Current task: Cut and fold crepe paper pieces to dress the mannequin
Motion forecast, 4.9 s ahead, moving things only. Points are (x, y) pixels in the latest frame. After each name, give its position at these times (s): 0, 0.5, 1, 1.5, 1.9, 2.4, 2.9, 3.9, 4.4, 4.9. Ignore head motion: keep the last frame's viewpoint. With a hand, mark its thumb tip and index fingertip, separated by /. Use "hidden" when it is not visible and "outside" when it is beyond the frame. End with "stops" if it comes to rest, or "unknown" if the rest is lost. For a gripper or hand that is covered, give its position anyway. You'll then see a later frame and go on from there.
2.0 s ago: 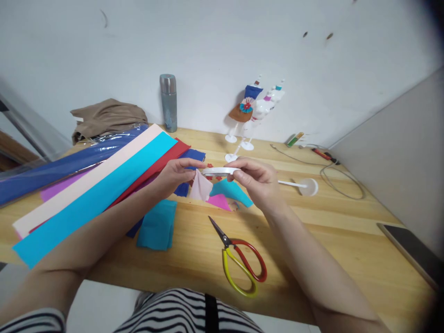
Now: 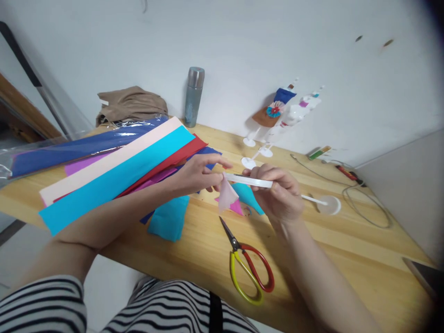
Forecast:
white tape roll: (250, 181) (233, 186) (231, 182) (230, 184) (227, 183) (226, 185) (222, 173) (217, 176) (218, 179) (217, 181)
pale pink crepe paper piece: (226, 194) (222, 200) (227, 209) (228, 209) (223, 209) (221, 208) (214, 190) (214, 195) (214, 196) (212, 201)
magenta crepe paper piece: (234, 205) (234, 205) (234, 205) (234, 205) (234, 205) (234, 205) (234, 205) (245, 197) (239, 196) (226, 207)
left hand: (220, 181)/(227, 176) (212, 185)/(210, 189) (222, 192)/(218, 195) (222, 197)/(219, 199) (219, 191)/(213, 196) (219, 194)/(216, 197) (206, 176)/(205, 181) (203, 182)/(204, 186) (206, 184)/(205, 188) (208, 187)/(206, 194)
right hand: (270, 186)/(262, 185) (232, 193)/(226, 182) (228, 195)/(233, 199) (231, 196)/(232, 199) (227, 197)/(227, 199) (226, 198)/(228, 201) (242, 186)/(240, 178) (239, 194)/(246, 190) (232, 191)/(236, 177) (216, 199)/(225, 201)

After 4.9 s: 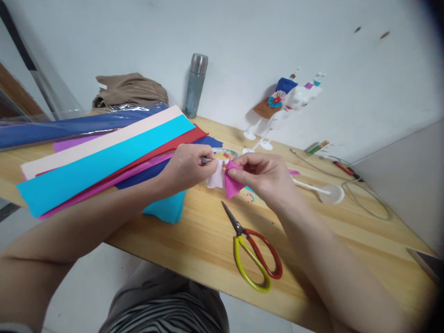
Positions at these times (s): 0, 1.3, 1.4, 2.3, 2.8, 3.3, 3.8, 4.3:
white tape roll: (222, 154) (220, 161) (220, 161) (217, 160) (212, 155) (214, 154) hidden hidden
magenta crepe paper piece: (232, 181) (225, 180) (225, 180) (227, 177) (231, 158) (237, 146) (219, 160) (219, 164)
right hand: (222, 170)/(231, 174) (220, 170)/(223, 175) (220, 169)/(224, 175) (224, 167)/(228, 169) (237, 156)/(245, 158) (241, 163)/(247, 166) (225, 176)/(213, 176) (228, 169)/(220, 162)

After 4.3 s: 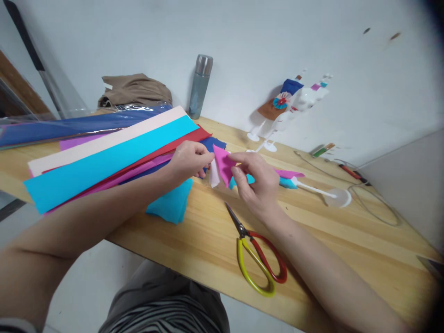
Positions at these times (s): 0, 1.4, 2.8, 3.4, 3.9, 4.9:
white tape roll: hidden (216, 153) (218, 155) (222, 158) stops
magenta crepe paper piece: (223, 164) (244, 160) (248, 161) (258, 152) (254, 163) (245, 183)
right hand: (233, 169)/(224, 162) (248, 161)/(249, 154) (242, 157)/(245, 158) (245, 148)/(250, 153) (242, 156)/(246, 150) (239, 172)/(244, 168)

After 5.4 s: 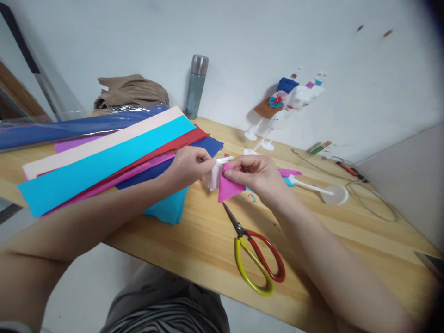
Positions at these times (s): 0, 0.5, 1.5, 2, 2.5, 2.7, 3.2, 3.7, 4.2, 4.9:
white tape roll: (221, 160) (220, 160) (220, 163) (218, 157) (218, 158) (217, 158) (218, 160) (214, 155) (209, 147) (208, 146)
pale pink crepe paper piece: (215, 177) (213, 179) (216, 177) (217, 173) (220, 170) (218, 172) (220, 175) (221, 168) (218, 178) (219, 180)
magenta crepe paper piece: (228, 185) (227, 184) (233, 176) (223, 191) (212, 207) stops
right hand: (220, 174)/(225, 175) (221, 171)/(223, 177) (229, 160)/(233, 164) unknown

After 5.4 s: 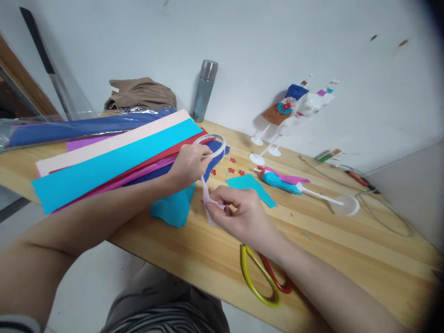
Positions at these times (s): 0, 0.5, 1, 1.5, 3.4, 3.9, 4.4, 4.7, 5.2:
white tape roll: (210, 146) (218, 143) (224, 146) (227, 146) (228, 152) (232, 155) (243, 157) (245, 161) (233, 156)
pale pink crepe paper piece: (210, 203) (251, 209) stops
scissors with red and yellow handles: (259, 264) (259, 264) (259, 264) (259, 264) (262, 256) (298, 228) (283, 210) (276, 206) (274, 256)
thin turquoise paper scrap: hidden hidden hidden (232, 184) (374, 309) stops
left hand: (211, 158)/(212, 163) (212, 156)/(213, 153) (218, 160)/(219, 157) (223, 161)/(223, 159) (226, 164)/(224, 163) (229, 167)/(226, 166) (239, 173)/(232, 173) (239, 178)/(234, 175) (232, 169)/(227, 168)
right hand: (210, 197)/(221, 213) (246, 194)/(243, 190) (242, 184)/(246, 191) (235, 187)/(237, 192) (262, 256)/(241, 224) (289, 240)/(272, 207) (288, 211)/(250, 204) (270, 206)/(243, 199) (246, 260)/(255, 245)

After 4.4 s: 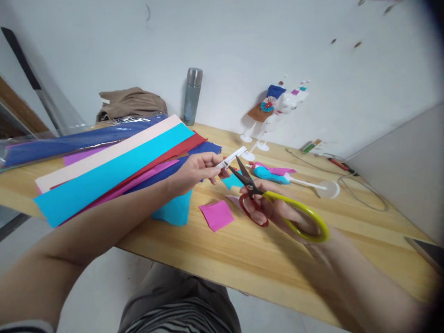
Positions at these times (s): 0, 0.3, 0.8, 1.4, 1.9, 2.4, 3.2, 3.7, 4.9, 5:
white tape roll: (232, 156) (235, 160) (224, 156) (222, 156) (219, 154) (217, 154) (217, 157) (220, 158) (227, 174) (227, 174)
magenta crepe paper piece: (216, 216) (216, 216) (216, 216) (216, 216) (212, 219) (212, 207) (227, 184) (224, 189) (249, 179) (248, 179)
scissors with red and yellow handles: (267, 198) (261, 196) (264, 238) (292, 240) (288, 234) stops
left hand: (229, 171)/(224, 171) (231, 176)/(227, 173) (224, 168)/(220, 168) (219, 162)/(218, 163) (217, 160)/(217, 163) (212, 164)/(216, 161) (224, 170)/(219, 162) (225, 175)/(220, 163) (220, 171)/(219, 175) (219, 172)/(219, 175)
right hand: (273, 199)/(243, 197) (258, 196)/(237, 194) (243, 247)/(251, 233) (299, 242)/(287, 228) (219, 225)/(222, 219) (220, 214)/(221, 223) (235, 181)/(237, 187) (217, 182)/(219, 176) (243, 169)/(249, 179) (243, 170)/(248, 179)

